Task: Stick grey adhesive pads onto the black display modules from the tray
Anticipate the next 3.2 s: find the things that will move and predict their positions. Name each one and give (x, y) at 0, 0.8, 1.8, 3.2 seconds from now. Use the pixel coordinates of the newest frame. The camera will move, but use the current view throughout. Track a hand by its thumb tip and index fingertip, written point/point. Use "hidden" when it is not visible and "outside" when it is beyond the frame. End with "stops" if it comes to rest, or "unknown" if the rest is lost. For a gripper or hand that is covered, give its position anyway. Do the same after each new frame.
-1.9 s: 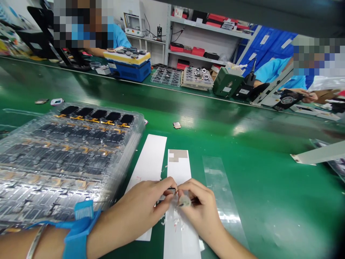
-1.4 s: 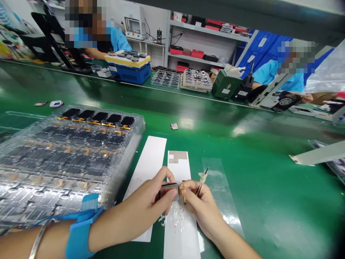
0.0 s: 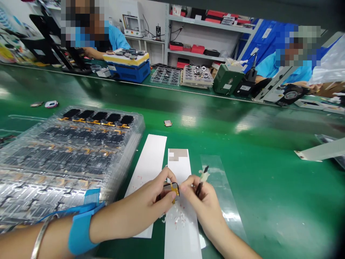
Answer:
black tweezers with taped handle: (202, 182) (196, 151) (243, 216) (233, 209)
black display module: (171, 189) (175, 177) (184, 186) (175, 179)
grey adhesive pad: (176, 159) (176, 159) (187, 188) hidden
left hand: (177, 193)/(175, 196) (172, 178)/(176, 187) (186, 174)/(189, 189) (188, 175)/(183, 183)
right hand: (184, 182)/(183, 194) (184, 151)/(187, 154) (216, 198)/(218, 200) (210, 197)/(213, 200)

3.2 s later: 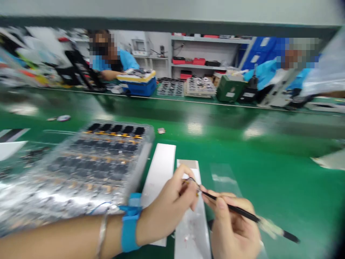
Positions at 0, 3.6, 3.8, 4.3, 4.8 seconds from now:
black tweezers with taped handle: (248, 215) (289, 239) (265, 231) (265, 230) (277, 231)
black display module: (189, 184) hidden (229, 257) (227, 250) (223, 240)
right hand: (224, 203)/(227, 205) (254, 224)/(255, 223) (242, 225)/(243, 224) (240, 225)/(239, 222) (252, 223)/(256, 224)

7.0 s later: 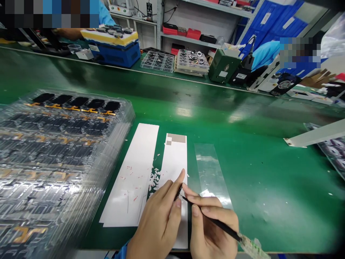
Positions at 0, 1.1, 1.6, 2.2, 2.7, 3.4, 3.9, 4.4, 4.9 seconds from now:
black tweezers with taped handle: (226, 229) (190, 110) (194, 134) (206, 208) (186, 217) (199, 173) (200, 177) (197, 192) (200, 168)
black display module: (178, 193) (183, 112) (170, 108) stops
black display module: (43, 98) (43, 98) (83, 134) (152, 196) (162, 191) (163, 191) (164, 189) stops
left hand: (177, 198)/(185, 172) (25, 98)/(40, 96) (49, 89)/(44, 81) (156, 203)/(160, 196) (172, 188)/(174, 193) (168, 183)/(164, 192) (171, 184)/(167, 189) (171, 183)/(168, 189) (168, 182)/(167, 192)
right hand: (197, 206)/(201, 213) (187, 113)/(191, 116) unknown

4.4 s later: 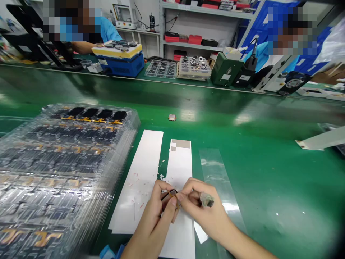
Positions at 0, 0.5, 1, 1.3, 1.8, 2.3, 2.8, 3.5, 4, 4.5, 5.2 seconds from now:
black tweezers with taped handle: (203, 201) (205, 176) (194, 139) (192, 140) (222, 171) (224, 209) (224, 210) (243, 217) (245, 208) (240, 205) (241, 204)
black display module: (169, 197) (171, 197) (174, 192) (173, 190) (169, 191) (171, 200) (171, 199) (166, 198) (204, 220) stops
grey adhesive pad: (173, 149) (173, 149) (173, 149) (173, 149) (182, 173) (176, 195) (176, 196) (169, 196) hidden hidden hidden
left hand: (176, 191)/(173, 197) (173, 189)/(173, 199) (177, 196)/(183, 194) (175, 193)/(182, 191) (173, 190)/(176, 192) (168, 188)/(171, 189) (168, 187)/(171, 193) (176, 189)/(168, 194) (203, 220)/(208, 225) (201, 219)/(207, 220) (201, 219)/(206, 225)
right hand: (178, 194)/(185, 205) (192, 176)/(189, 188) (180, 139)/(186, 142) (178, 140)/(183, 141) (203, 168)/(207, 168) (202, 200)/(204, 202) (201, 200)/(204, 203) (217, 203)/(223, 206) (222, 204)/(220, 204) (220, 204)/(219, 203) (220, 202)/(218, 204)

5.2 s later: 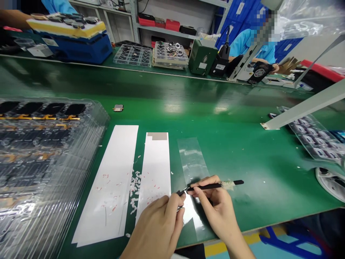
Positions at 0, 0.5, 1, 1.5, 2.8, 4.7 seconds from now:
black tweezers with taped handle: (214, 186) (233, 189) (220, 240) (220, 241) (208, 233) (188, 103)
black display module: (180, 207) (175, 207) (166, 204) (164, 205) (166, 197) (180, 111)
left hand: (178, 207)/(183, 212) (179, 204)/(184, 206) (170, 201)/(182, 189) (170, 200)/(182, 188) (166, 199)/(174, 171) outside
right hand: (196, 187)/(194, 190) (212, 186)/(217, 186) (194, 220)/(201, 228) (198, 219)/(207, 231) (188, 217)/(196, 226) (183, 108)/(186, 110)

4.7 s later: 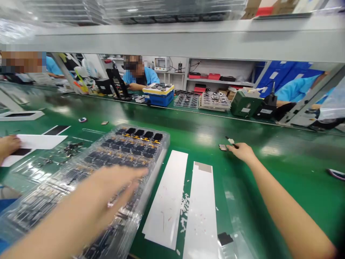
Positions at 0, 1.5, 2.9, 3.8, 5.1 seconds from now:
black tweezers with taped handle: (232, 142) (240, 255) (228, 213) (228, 221) (227, 169)
black display module: (130, 131) (200, 223) (194, 224) (194, 220) (201, 213)
left hand: (138, 189)/(150, 172) (204, 218)/(208, 222) (202, 213)/(197, 217) (202, 213)/(197, 216) (202, 214)/(207, 203)
right hand: (227, 146)/(230, 148) (219, 225)/(214, 222) (207, 211)/(206, 214) (203, 213)/(204, 221) (214, 166)/(218, 169)

